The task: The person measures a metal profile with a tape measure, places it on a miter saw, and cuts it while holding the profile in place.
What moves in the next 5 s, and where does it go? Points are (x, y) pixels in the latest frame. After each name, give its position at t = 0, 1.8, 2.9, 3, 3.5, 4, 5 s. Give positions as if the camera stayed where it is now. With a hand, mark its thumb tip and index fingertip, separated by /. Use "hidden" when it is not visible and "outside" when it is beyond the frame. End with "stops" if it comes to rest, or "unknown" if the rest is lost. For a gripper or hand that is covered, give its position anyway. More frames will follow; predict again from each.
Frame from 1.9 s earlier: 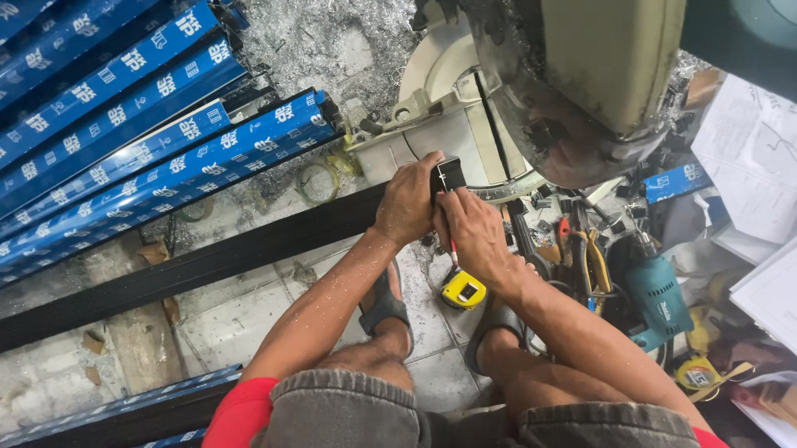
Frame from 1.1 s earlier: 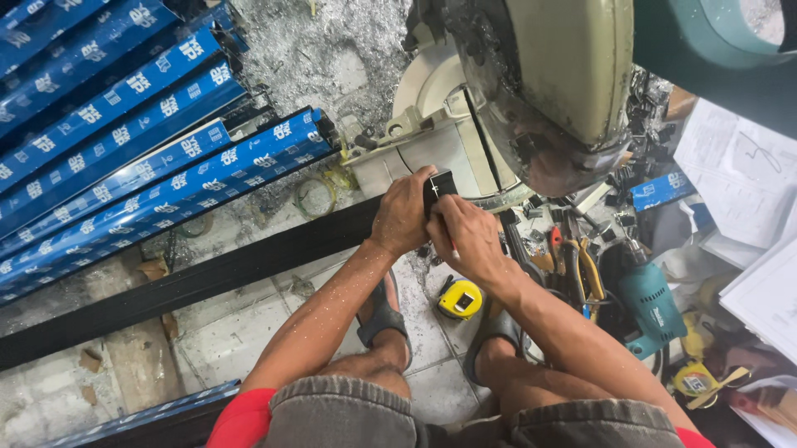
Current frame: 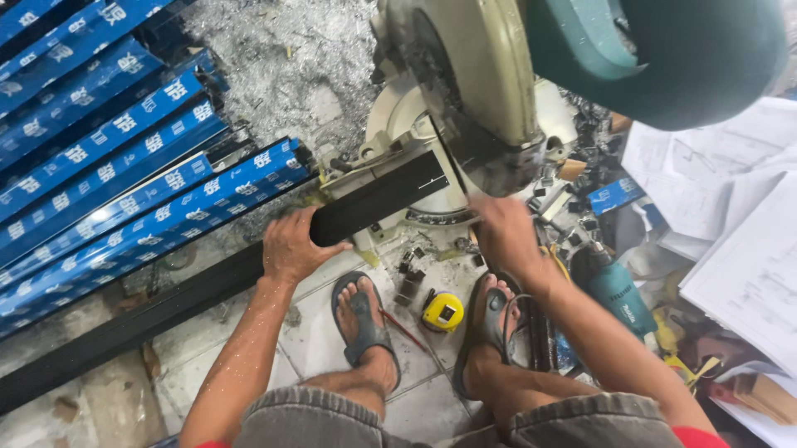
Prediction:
long black metal profile: (230, 275) (202, 290) stops
Makita miter saw with teal handle: (498, 87) (486, 122) (481, 142) stops
left hand: (349, 246)/(316, 210) (362, 233)/(318, 195) stops
right hand: (482, 216)/(466, 203) outside/(666, 51) (626, 161)/(576, 210) (626, 167)/(584, 211) (622, 172)/(574, 211) (616, 186)/(577, 207) (617, 184)/(576, 208)

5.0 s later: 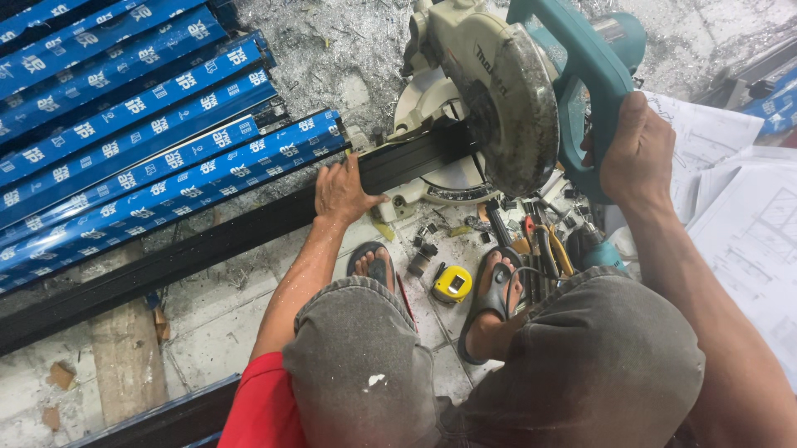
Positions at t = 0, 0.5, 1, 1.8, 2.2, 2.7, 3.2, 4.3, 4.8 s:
left hand: (390, 200)/(355, 154) (386, 203)/(353, 157) (369, 208)/(344, 164) stops

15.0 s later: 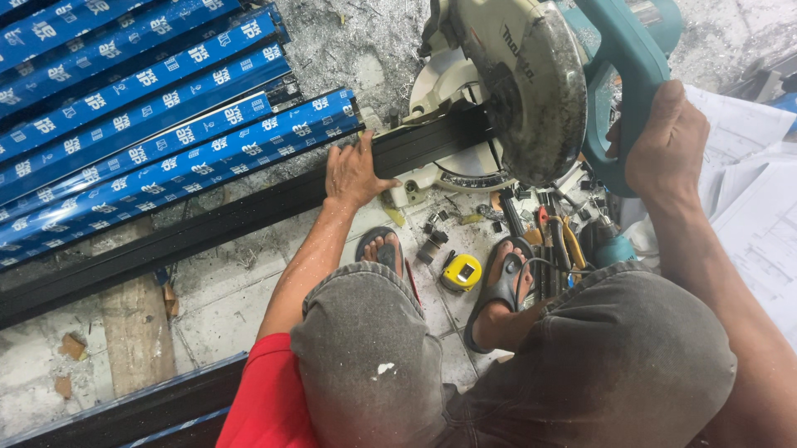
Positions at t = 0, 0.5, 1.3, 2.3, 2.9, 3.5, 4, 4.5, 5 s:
left hand: (401, 187)/(371, 133) (401, 185)/(371, 132) (402, 185)/(371, 131) (368, 195)/(343, 153) stops
right hand: (677, 83)/(618, 137) (679, 86)/(623, 131) (681, 84)/(621, 127) (682, 81)/(639, 127) (683, 85)/(663, 130) (681, 85)/(657, 133) (681, 83)/(631, 129) (679, 89)/(656, 135) (679, 86)/(638, 132)

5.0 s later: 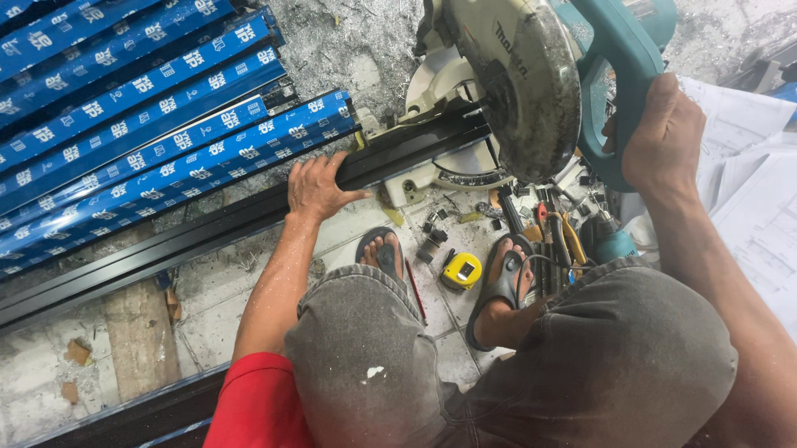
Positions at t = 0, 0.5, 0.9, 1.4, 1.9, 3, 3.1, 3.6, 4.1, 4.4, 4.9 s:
right hand: (670, 80)/(631, 127) (672, 84)/(648, 132) (671, 78)/(627, 124) (672, 79)/(632, 131) (671, 80)/(625, 128) (672, 81)/(630, 132) (672, 84)/(638, 133) (671, 81)/(620, 132) (672, 86)/(657, 132) (672, 87)/(657, 132) (672, 81)/(617, 126)

